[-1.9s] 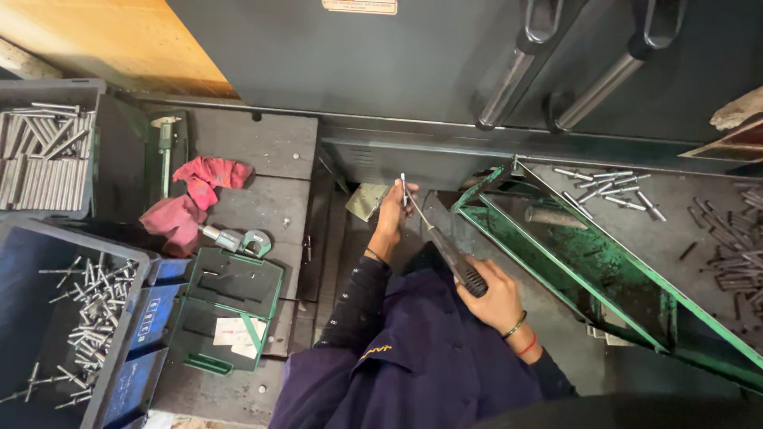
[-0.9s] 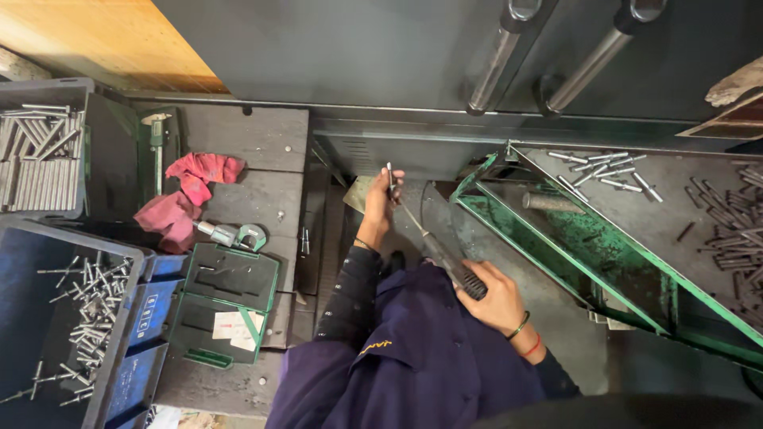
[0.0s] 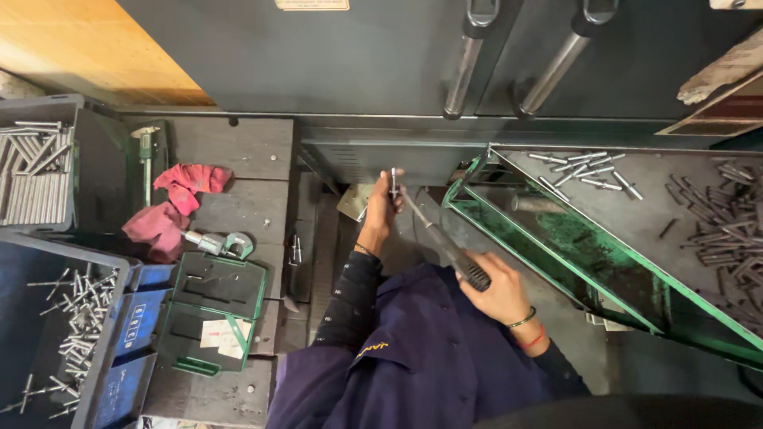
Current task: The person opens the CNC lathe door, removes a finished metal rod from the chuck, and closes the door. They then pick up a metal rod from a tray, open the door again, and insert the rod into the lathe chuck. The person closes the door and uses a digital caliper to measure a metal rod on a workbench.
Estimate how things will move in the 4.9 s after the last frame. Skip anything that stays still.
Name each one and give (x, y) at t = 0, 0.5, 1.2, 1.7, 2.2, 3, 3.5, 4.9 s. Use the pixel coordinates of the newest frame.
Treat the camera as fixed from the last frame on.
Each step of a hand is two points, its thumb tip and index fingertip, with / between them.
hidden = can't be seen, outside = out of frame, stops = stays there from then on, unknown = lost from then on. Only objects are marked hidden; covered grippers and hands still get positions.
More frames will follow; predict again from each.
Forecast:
black air blow gun: (455, 254) (612, 201) (634, 201) hidden hidden hidden hidden hidden
shiny flanged metal rod: (393, 185) (395, 196) (377, 217) (332, 202) (287, 220) (267, 211) (244, 276) (256, 264)
left hand: (383, 169)/(406, 172) (384, 184)/(407, 184) (371, 213)/(379, 208) (319, 210)/(314, 200) (292, 229)/(291, 220) (267, 223)/(269, 214) (243, 272)/(251, 262) (257, 273)/(245, 261)
right hand: (460, 277)/(465, 253) (577, 197)/(615, 194) (529, 176)/(568, 170) (338, 200)/(336, 193) (280, 212)/(280, 206) (272, 199)/(270, 196) (224, 241)/(229, 238) (192, 223)/(199, 229)

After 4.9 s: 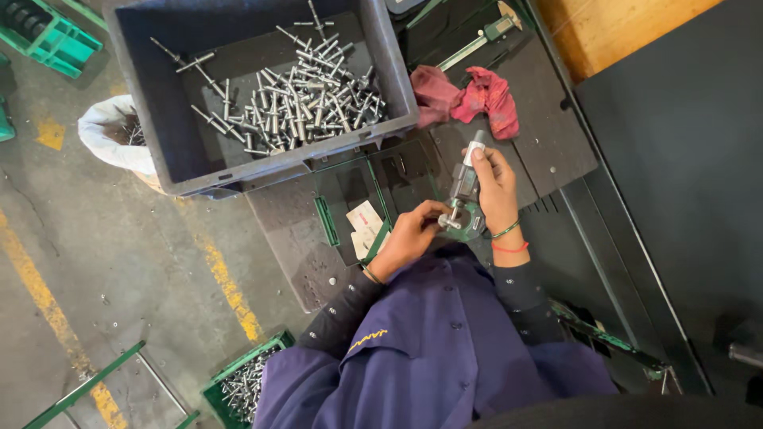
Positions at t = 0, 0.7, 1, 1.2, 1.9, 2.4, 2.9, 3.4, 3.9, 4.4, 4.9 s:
digital micrometer: (466, 188) (470, 188) (472, 190) (471, 192) (472, 195) (474, 195) (475, 196) stops
right hand: (477, 153)/(465, 156) (486, 159)/(475, 156) (489, 160)/(479, 155) (489, 165)/(479, 157) (488, 168)/(476, 155) (485, 169)/(484, 159) (487, 173)/(484, 161) (495, 175)/(488, 161) stops

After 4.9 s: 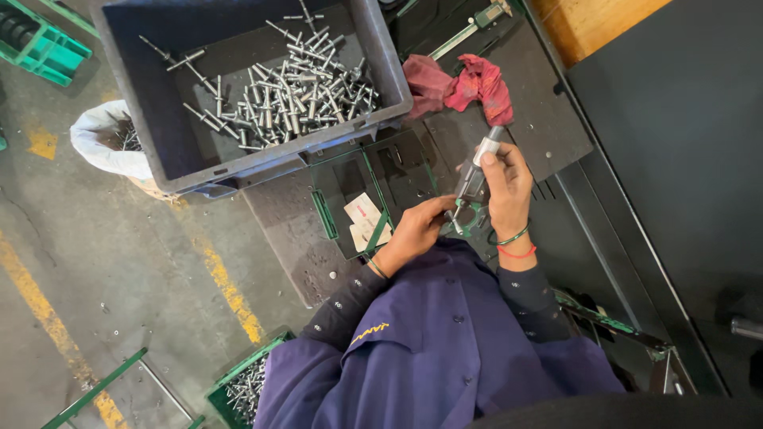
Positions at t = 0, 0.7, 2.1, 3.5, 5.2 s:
digital micrometer: (476, 181) (480, 185) (479, 187) (482, 184) (449, 158)
left hand: (442, 219)/(454, 204) (441, 218)/(456, 203) (436, 216)/(454, 201) (433, 214)/(451, 200) (450, 197)/(448, 173)
right hand: (488, 156)/(481, 152) (496, 161)/(490, 152) (490, 163)/(490, 153) (508, 157)/(486, 155) (494, 411)/(502, 403)

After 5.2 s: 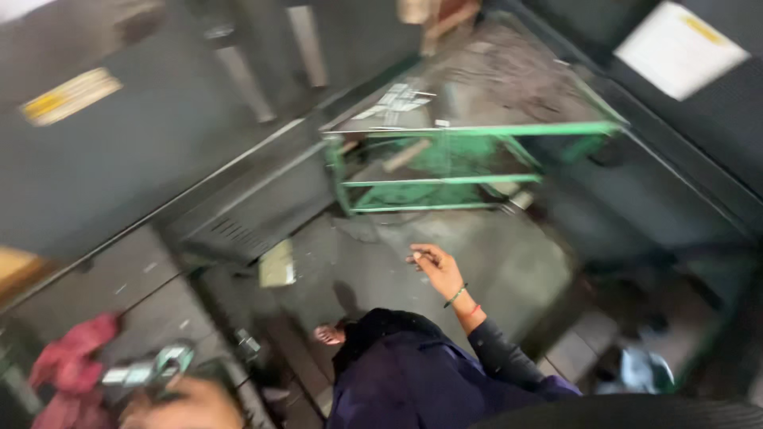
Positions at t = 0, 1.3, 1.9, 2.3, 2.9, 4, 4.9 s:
sliding lathe door with window: (703, 72) (703, 72) outside outside outside outside outside
short dark metal rod: (414, 259) (646, 272) (756, 200) outside outside outside outside
left hand: (201, 351)/(171, 363) outside outside outside outside outside outside
right hand: (417, 256)/(411, 247) (648, 267)/(649, 266) (758, 203)/(761, 200) outside outside outside outside

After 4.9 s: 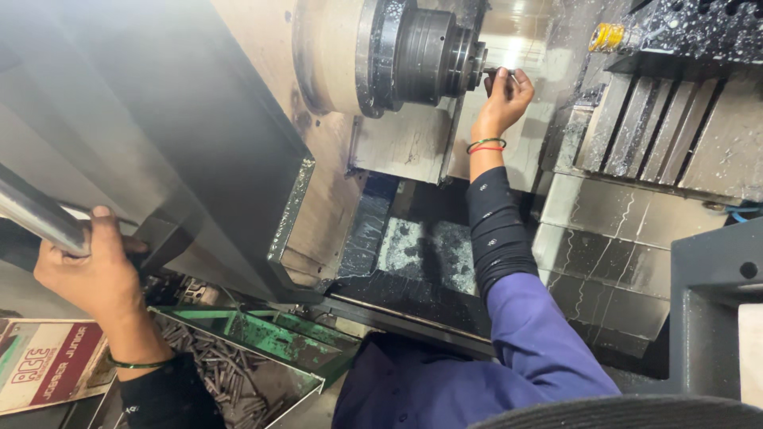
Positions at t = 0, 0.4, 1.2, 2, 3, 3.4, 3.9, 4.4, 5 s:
sliding lathe door with window: (95, 179) (96, 179) (93, 176) (242, 186) (430, 371) (373, 398) (218, 350) stops
short dark metal rod: (498, 75) (495, 73) (480, 67) hidden hidden hidden hidden hidden hidden
short dark machined metal rod: (509, 87) (507, 88) (479, 102) outside outside (525, 419) (445, 355) (254, 401) hidden
left hand: (102, 216)/(106, 226) (102, 216)/(102, 224) (102, 215)/(101, 223) (212, 195)/(197, 196) (712, 395)/(633, 379) outside/(667, 412) (415, 357)/(401, 330) outside outside
right hand: (509, 58)/(523, 59) (508, 58)/(524, 59) (477, 97)/(491, 56) outside outside (512, 400)/(518, 393) (430, 351)/(428, 336) (244, 408)/(241, 394) (160, 368)/(154, 345)

